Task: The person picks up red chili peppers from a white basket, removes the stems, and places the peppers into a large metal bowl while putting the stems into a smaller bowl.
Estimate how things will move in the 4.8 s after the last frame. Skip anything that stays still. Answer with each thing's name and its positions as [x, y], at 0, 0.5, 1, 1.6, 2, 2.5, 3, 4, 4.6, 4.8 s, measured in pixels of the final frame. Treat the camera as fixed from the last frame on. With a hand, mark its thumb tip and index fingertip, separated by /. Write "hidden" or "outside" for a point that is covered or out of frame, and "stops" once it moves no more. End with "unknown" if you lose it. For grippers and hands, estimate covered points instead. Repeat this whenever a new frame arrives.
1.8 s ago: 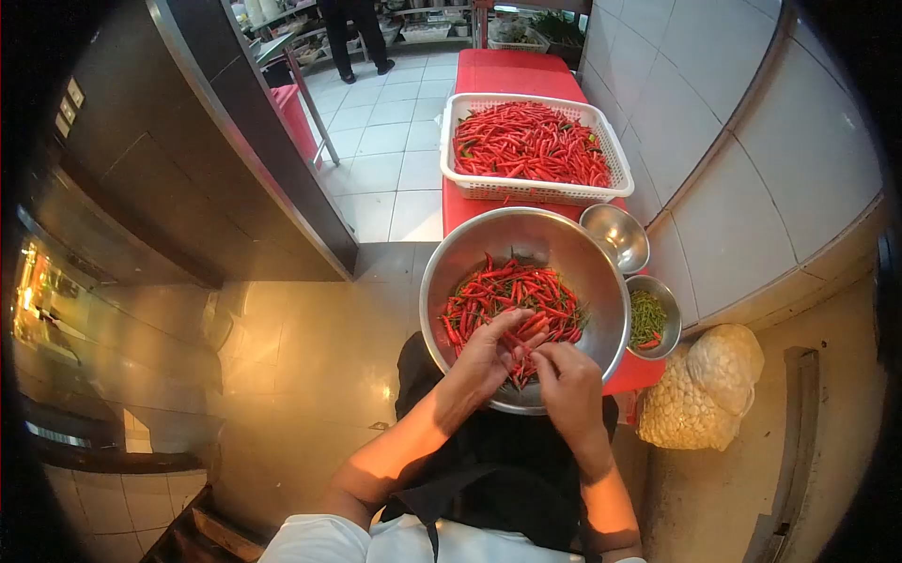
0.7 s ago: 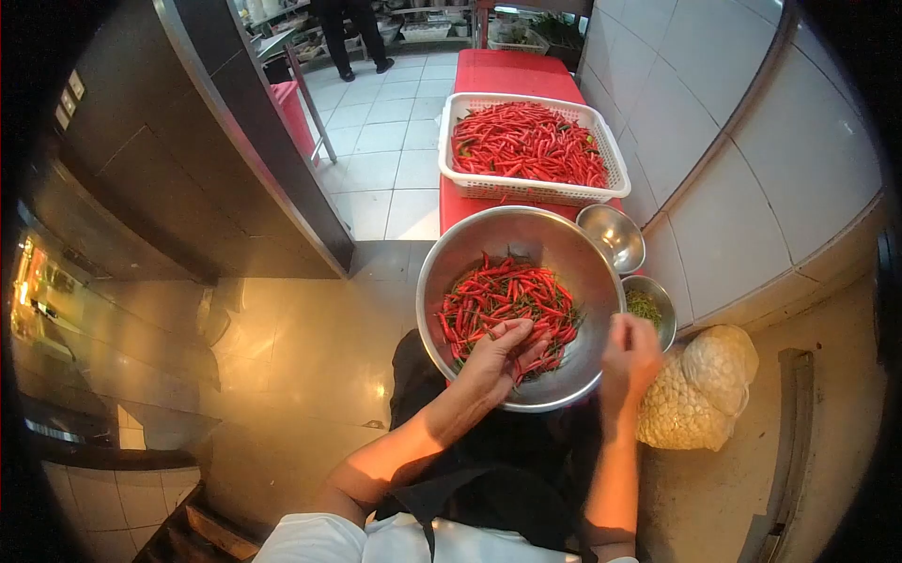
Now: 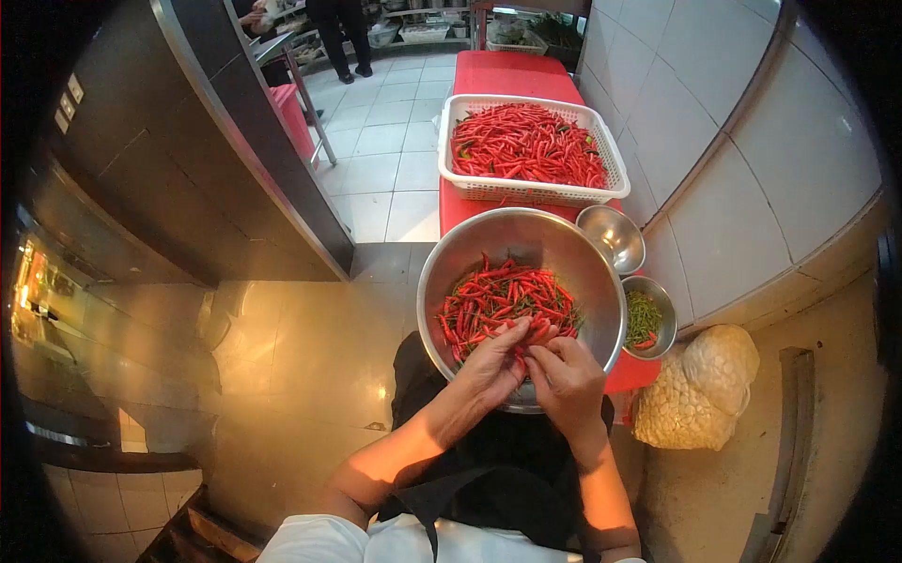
handful of red chili peppers: [530, 339] [527, 348] [530, 350] [528, 352] [522, 352] [525, 355] [539, 351] [538, 357] [545, 249] hidden
left hand: [521, 320]/[530, 319] [520, 323]/[525, 321] [532, 334]/[531, 331] [534, 338]/[533, 336] [536, 337]/[535, 337] [550, 360]/[553, 354] [544, 339]/[549, 336] [536, 336]/[546, 340] [552, 224]/[559, 225] [538, 122]/[548, 136]
right hand: [535, 359]/[538, 349] [551, 353]/[553, 349] [558, 354]/[557, 353] [559, 349]/[555, 349] [636, 318]/[629, 326] [526, 340]/[526, 332] [568, 329]/[567, 325] [585, 332]/[576, 333] [649, 347]/[654, 340] [635, 368]/[637, 363]

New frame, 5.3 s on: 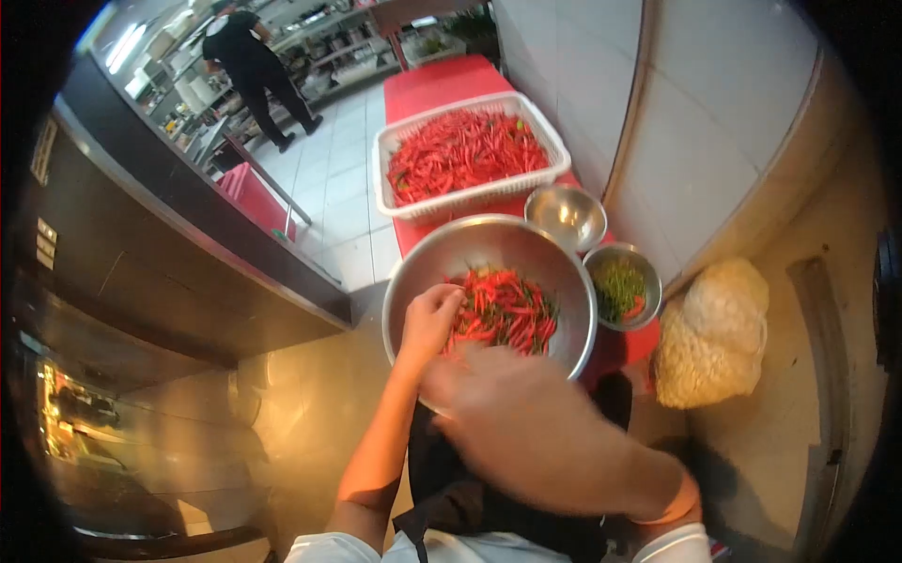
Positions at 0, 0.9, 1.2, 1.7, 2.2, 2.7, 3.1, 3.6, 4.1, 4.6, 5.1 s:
handful of red chili peppers: hidden hidden [493, 302] [472, 305] [478, 325] [474, 335] [479, 331] [478, 331] [473, 340] [475, 343] [484, 352]
left hand: [458, 293]/[460, 296] [494, 293]/[509, 273] [495, 309]/[489, 286] [490, 307]/[502, 300] [479, 315]/[492, 304] [476, 322]/[481, 316] [474, 321]/[483, 318] [465, 321]/[478, 310] [480, 329]/[485, 316] [485, 332]/[485, 323] [486, 339]/[496, 330]
right hand: [455, 417]/[460, 405] [532, 457]/[529, 431] [545, 421]/[551, 403] [529, 347]/[533, 333] [491, 338]/[496, 321] [501, 327]/[498, 321] [508, 324]/[507, 319] [515, 324]/[517, 326] [487, 331]/[496, 327] [490, 344]/[494, 337] [506, 326]/[508, 324]

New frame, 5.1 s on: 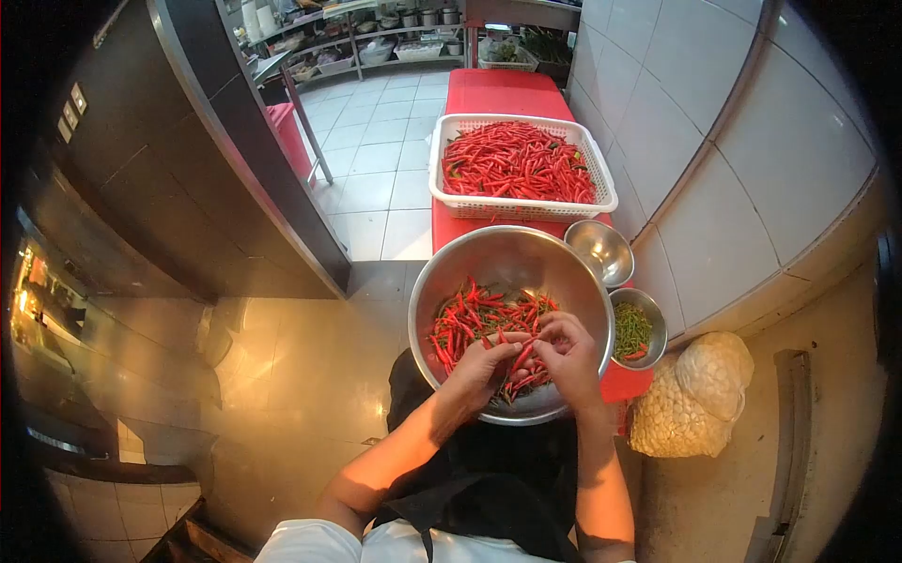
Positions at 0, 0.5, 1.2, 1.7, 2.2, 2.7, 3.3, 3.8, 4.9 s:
left hand: [518, 342]/[527, 336] [512, 337]/[523, 333] [525, 334]/[536, 340] [522, 338]/[526, 340] [522, 342]/[524, 344] [527, 343]/[531, 346] [528, 340]/[531, 348] [502, 327]/[524, 327] [491, 322]/[513, 322]
right hand: [543, 334]/[545, 333] [565, 328]/[566, 327] [550, 336]/[554, 337] [538, 342]/[540, 341] [535, 341]/[535, 340] [552, 338]/[546, 335] [550, 345]/[544, 347] [651, 320]/[657, 324] [524, 348]/[520, 351]

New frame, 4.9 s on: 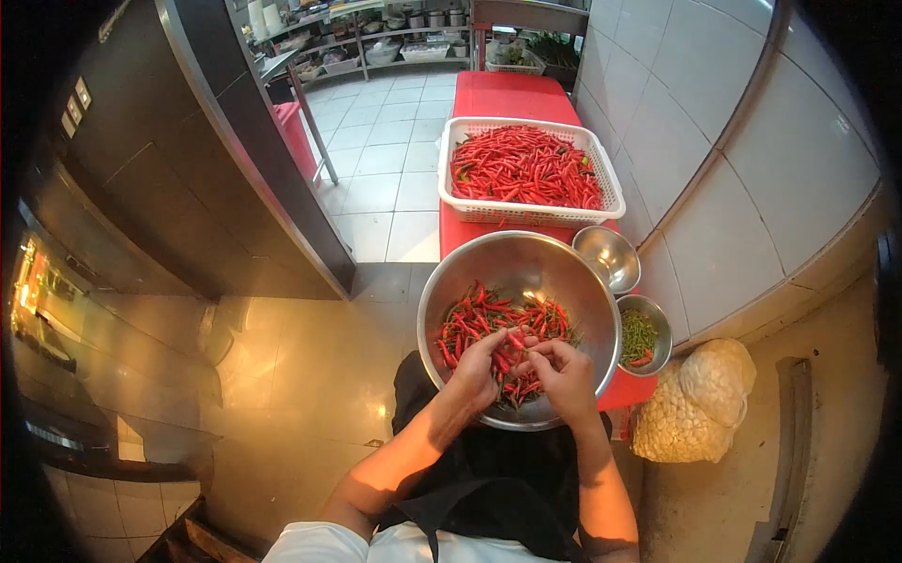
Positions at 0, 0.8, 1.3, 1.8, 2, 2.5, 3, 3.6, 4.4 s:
handful of red chili peppers: [510, 352] [526, 358] [516, 355] [517, 355] [523, 354] [524, 356] [529, 360] [496, 346] [495, 345]
left hand: [501, 328]/[523, 328] [525, 343]/[532, 338] [519, 334]/[529, 328] [514, 334]/[524, 329] [520, 339]/[527, 336] [529, 344]/[531, 334] [531, 340]/[540, 336] [495, 326]/[510, 320] [482, 317]/[507, 315]
right hand: [534, 354]/[530, 357] [556, 353]/[555, 352] [647, 321]/[653, 321] [537, 365]/[539, 362] [557, 356]/[558, 352] [557, 352]/[553, 355] [592, 338]/[586, 344] [578, 348]/[577, 345] [556, 342]/[561, 332]

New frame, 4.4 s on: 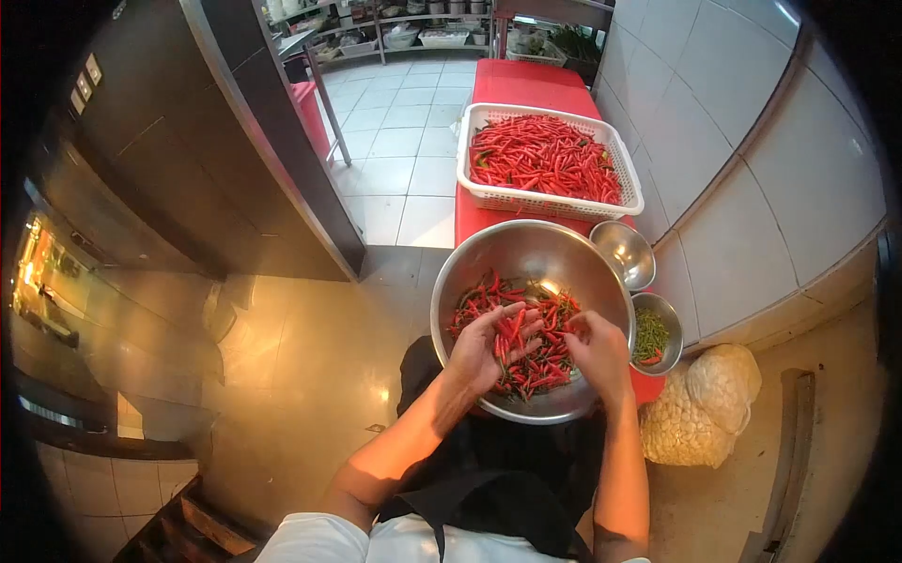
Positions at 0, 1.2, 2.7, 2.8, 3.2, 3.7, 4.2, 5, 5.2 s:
handful of red chili peppers: [510, 335] [516, 344] [531, 350] [522, 349] [531, 338] [520, 338] [544, 356] stops
left hand: [498, 306]/[524, 305] [505, 303]/[536, 313] [538, 329]/[549, 325] [527, 325]/[542, 319] [523, 311]/[541, 305] [501, 307]/[516, 298] [545, 332]/[559, 339] [560, 347]/[558, 339] [559, 345]/[561, 342]
right hand: [571, 335]/[576, 325] [525, 334]/[534, 332] [596, 325]/[588, 327] [640, 320]/[636, 320] [575, 352]/[585, 355] [548, 363]/[548, 356] [588, 348]/[583, 342] [583, 355]/[582, 349] [581, 358]/[577, 359]

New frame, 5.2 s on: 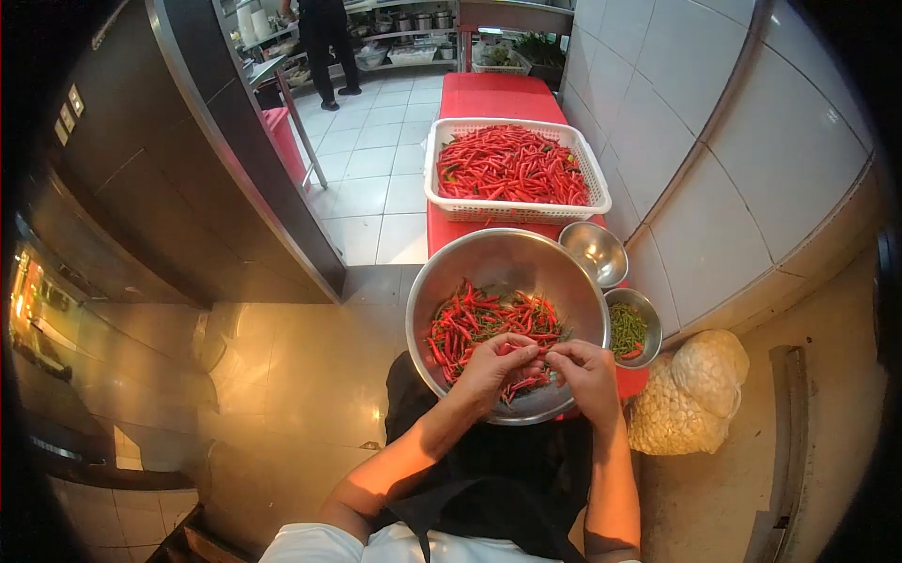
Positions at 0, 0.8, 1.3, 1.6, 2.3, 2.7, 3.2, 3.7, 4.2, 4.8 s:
handful of red chili peppers: [520, 362] [523, 367] [505, 361] [500, 354] hidden hidden hidden hidden hidden hidden
handful of red chili peppers: hidden hidden hidden hidden hidden hidden [483, 340] [480, 336] [497, 345] [520, 352]
left hand: [530, 345]/[533, 343] [528, 347]/[535, 352] [510, 335]/[515, 337] [503, 328]/[519, 326] [488, 190]/[514, 211] [490, 258]/[496, 263] [475, 340]/[476, 337] [487, 332]/[486, 329] [502, 329]/[512, 321] [523, 344]/[535, 343]
right hand: [552, 357]/[549, 357] [554, 356]/[552, 351] [620, 325]/[613, 319] [647, 320]/[648, 312] [538, 384]/[537, 378] [529, 379]/[531, 372] [504, 361]/[507, 353] [529, 352]/[533, 349] [542, 350]/[539, 342] [534, 367]/[534, 358]

